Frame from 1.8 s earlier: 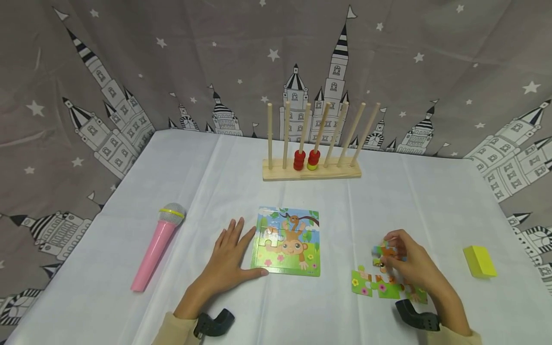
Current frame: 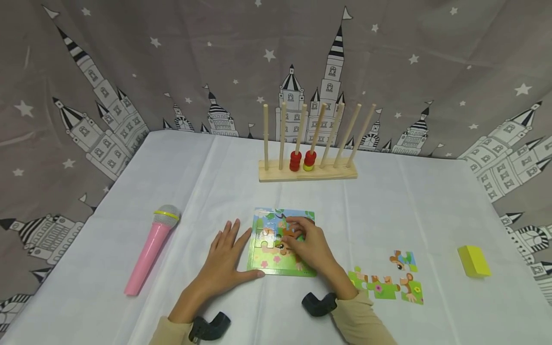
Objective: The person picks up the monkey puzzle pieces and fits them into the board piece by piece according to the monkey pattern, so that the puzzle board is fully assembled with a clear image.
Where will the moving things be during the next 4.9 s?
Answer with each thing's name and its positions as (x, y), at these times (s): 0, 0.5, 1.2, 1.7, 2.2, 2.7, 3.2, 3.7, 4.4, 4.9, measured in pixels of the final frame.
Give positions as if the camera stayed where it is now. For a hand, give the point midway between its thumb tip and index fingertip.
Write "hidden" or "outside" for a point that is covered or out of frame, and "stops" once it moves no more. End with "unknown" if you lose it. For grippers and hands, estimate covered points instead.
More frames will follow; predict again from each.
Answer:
puzzle piece with monkey eye and blue sky: (405, 261) (405, 261) (405, 261) (405, 261) (405, 261) (405, 261) (404, 260) (404, 259) (402, 257) (389, 255)
right hand: (274, 229) (274, 230) (274, 230) (301, 231) (364, 240) (403, 253) (395, 257) (393, 257) (390, 250) (376, 250)

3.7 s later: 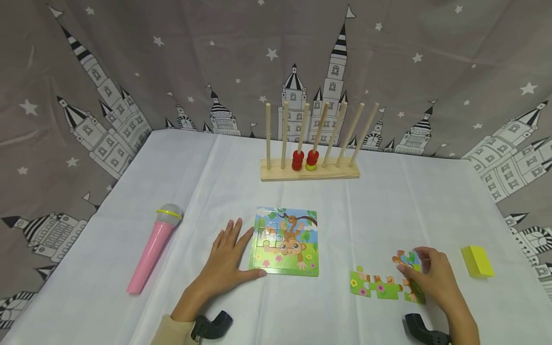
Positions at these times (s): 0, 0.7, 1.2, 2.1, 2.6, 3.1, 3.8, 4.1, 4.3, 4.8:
puzzle piece with monkey eye and blue sky: (407, 260) (405, 257) (392, 255) (317, 240) (307, 235) stops
right hand: (396, 257) (392, 250) (379, 250) (308, 239) (293, 233) (293, 235) (292, 238) (292, 238) (292, 238) (297, 244)

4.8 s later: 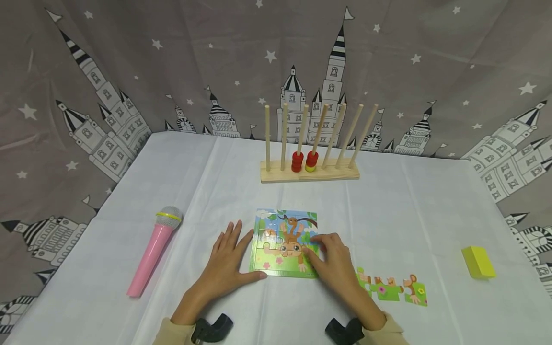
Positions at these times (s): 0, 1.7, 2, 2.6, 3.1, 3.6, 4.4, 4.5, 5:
green corner puzzle piece with two flowers: (363, 280) (364, 282) (363, 281) (355, 279) (340, 270) (298, 253) (267, 246) (267, 246) (265, 256)
right hand: (297, 245) (351, 281) (350, 280) (342, 275) (324, 267) (284, 250) (256, 238) (255, 238) (252, 248)

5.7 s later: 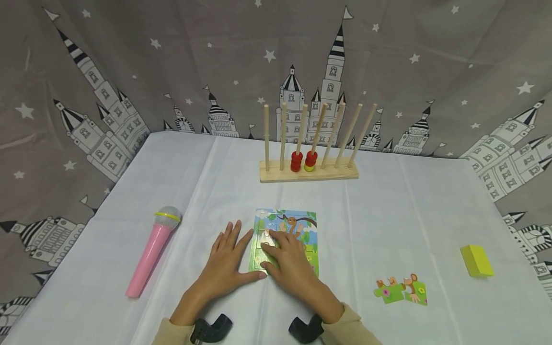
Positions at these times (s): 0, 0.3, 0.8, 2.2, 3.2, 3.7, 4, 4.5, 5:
green puzzle piece with pink flower: (391, 291) (391, 291) (391, 291) (391, 291) (392, 291) (393, 291) (393, 289) (384, 287) (361, 285)
right hand: (251, 253) (252, 255) (254, 256) (379, 269) (377, 283) (379, 283) (377, 279) (365, 284) (341, 282)

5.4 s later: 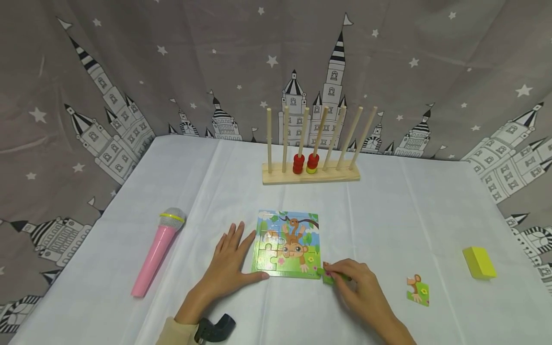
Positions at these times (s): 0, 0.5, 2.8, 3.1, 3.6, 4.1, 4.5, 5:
green puzzle piece with pink flower: (332, 276) (301, 257) (287, 263) stops
right hand: (317, 272) (283, 251) (272, 267) (272, 268) (275, 276) (322, 268) (395, 267) (414, 279)

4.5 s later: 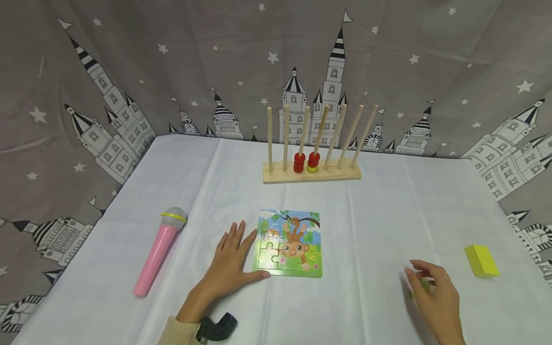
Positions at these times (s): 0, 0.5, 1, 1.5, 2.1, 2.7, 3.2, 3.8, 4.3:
green corner puzzle piece with monkey ear: (422, 288) (422, 288) (420, 287) (420, 287) (422, 285) (411, 278) (388, 274) (333, 265) (314, 258)
right hand: (398, 264) (417, 277) (410, 283) (410, 284) (414, 284) (402, 271) (369, 267) (315, 263) (297, 258)

